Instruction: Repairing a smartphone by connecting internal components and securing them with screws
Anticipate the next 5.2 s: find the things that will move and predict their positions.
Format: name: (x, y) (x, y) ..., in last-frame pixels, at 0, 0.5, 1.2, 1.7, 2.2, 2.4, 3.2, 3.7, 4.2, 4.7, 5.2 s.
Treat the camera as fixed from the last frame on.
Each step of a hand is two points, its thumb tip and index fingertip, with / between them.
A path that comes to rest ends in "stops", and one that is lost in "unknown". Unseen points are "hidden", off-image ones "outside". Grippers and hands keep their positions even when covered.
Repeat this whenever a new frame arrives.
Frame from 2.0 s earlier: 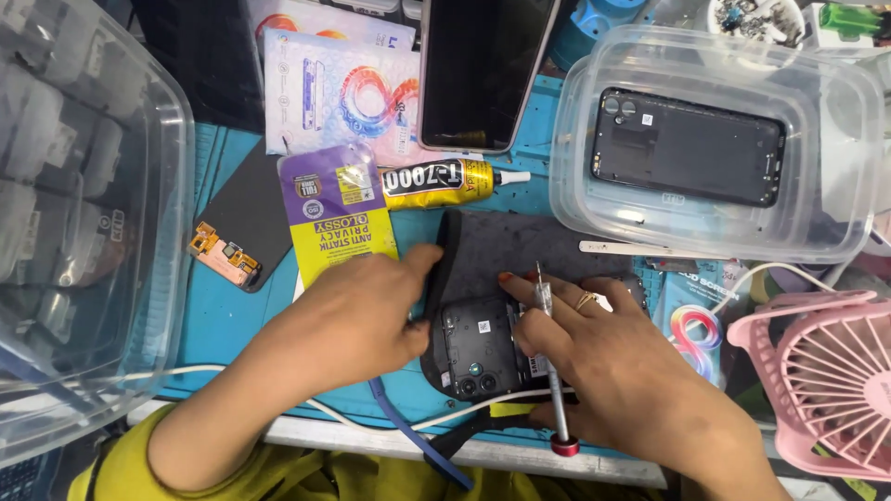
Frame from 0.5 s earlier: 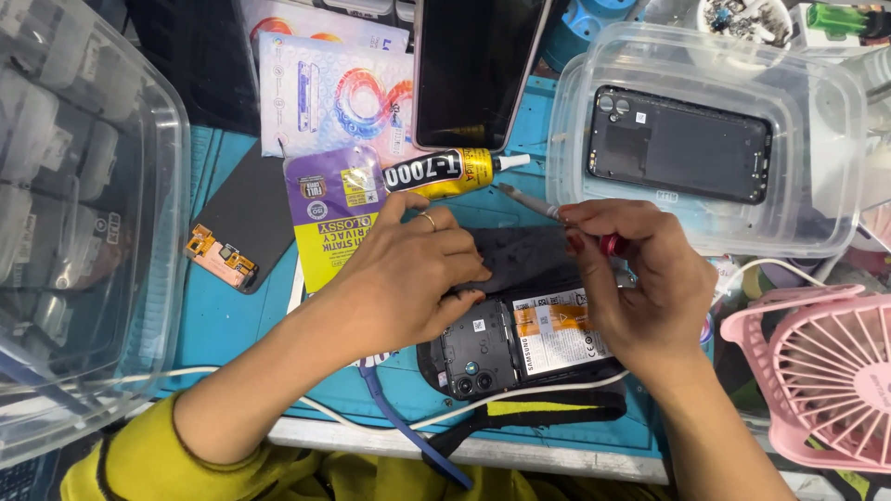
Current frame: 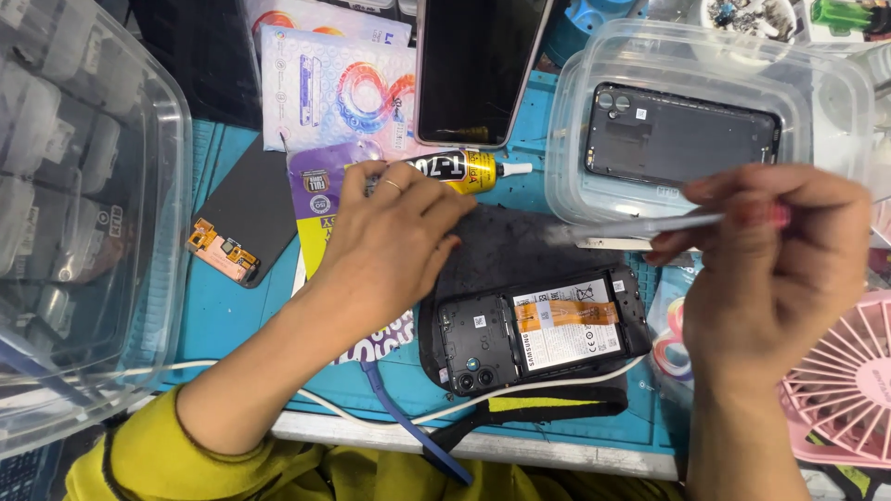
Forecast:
silver precision screwdriver with red cap: (665, 225) (648, 234) (654, 250) (650, 270) (724, 297) (702, 308) hidden hidden (778, 301) (600, 321) (583, 325)
opened black smartphone with exposed battery: (537, 334) (537, 334) (537, 334) (537, 334) (542, 329) (540, 327) (535, 242) (540, 249) (527, 295) stops
left hand: (457, 236)/(469, 211) (509, 262)/(516, 260) (504, 251)/(500, 243) (516, 272)/(500, 240) (485, 398)/(502, 252) (470, 393)/(490, 256) (452, 224)/(473, 177) (431, 215)/(467, 191) (468, 257)/(497, 213) (475, 291)/(490, 209) (477, 291)/(492, 208)
right hand: (745, 198)/(747, 187) (731, 205)/(736, 181) (704, 242)/(765, 211) (696, 267)/(763, 262) (782, 292)/(735, 287) (741, 297)/(835, 296) unknown

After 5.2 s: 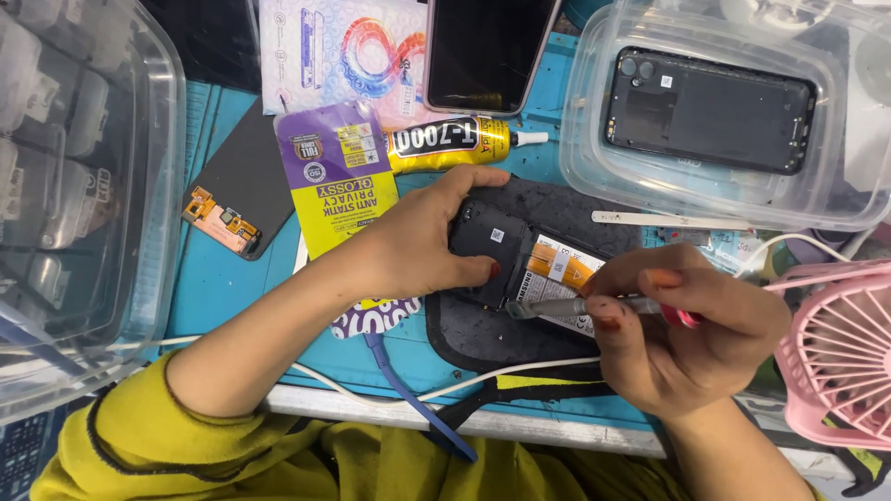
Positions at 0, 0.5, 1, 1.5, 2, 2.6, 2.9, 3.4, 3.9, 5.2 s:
silver precision screwdriver with red cap: (606, 306) (596, 317) (556, 322) (538, 328) (529, 319) (525, 322) (529, 315) (525, 315) (516, 324) (626, 189)
left hand: (490, 269)/(506, 182) (495, 266)/(507, 176) (495, 264)/(508, 175) (493, 266)/(507, 177) (495, 264)/(509, 177) (494, 267)/(511, 181) (496, 267)/(511, 181) (493, 267)/(510, 182) (495, 266)/(512, 183) (496, 277)/(506, 204)
right hand: (609, 300)/(651, 281) (588, 312)/(632, 291) (571, 340)/(565, 333) (531, 351)/(555, 334) (511, 344)/(548, 334) (514, 349)/(542, 339) (518, 338)/(555, 320) (516, 344)/(550, 327) (516, 343)/(531, 331) (614, 199)/(663, 222)

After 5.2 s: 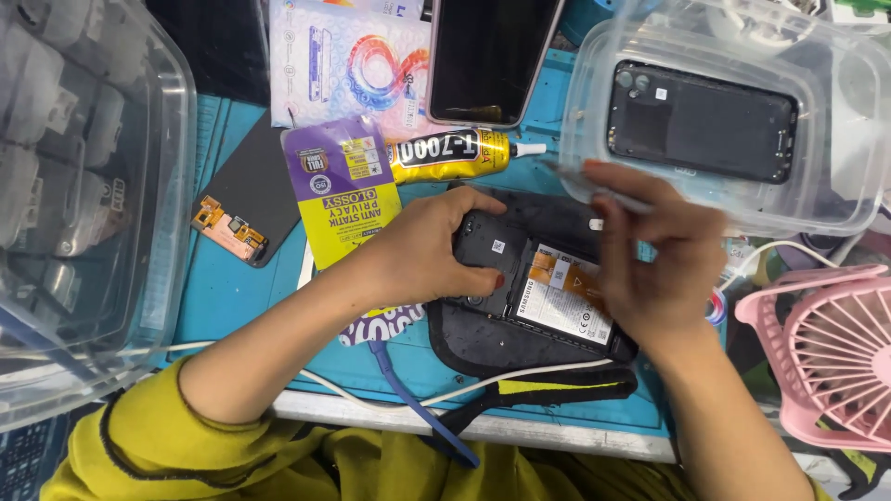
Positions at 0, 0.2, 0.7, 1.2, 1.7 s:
silver precision screwdriver with red cap: (620, 196) (708, 179) (658, 199) (653, 208) (668, 217)
opened black smartphone with exposed battery: (540, 284) (545, 279) (574, 268) stops
left hand: (496, 281)/(505, 211) (498, 263)/(500, 181) (510, 245)/(530, 218) (519, 222)/(529, 215) (524, 231)/(517, 228)
right hand: (608, 206)/(655, 227) (717, 183)/(790, 215) (666, 190)/(761, 180) (652, 198)/(750, 199) (657, 206)/(771, 217)

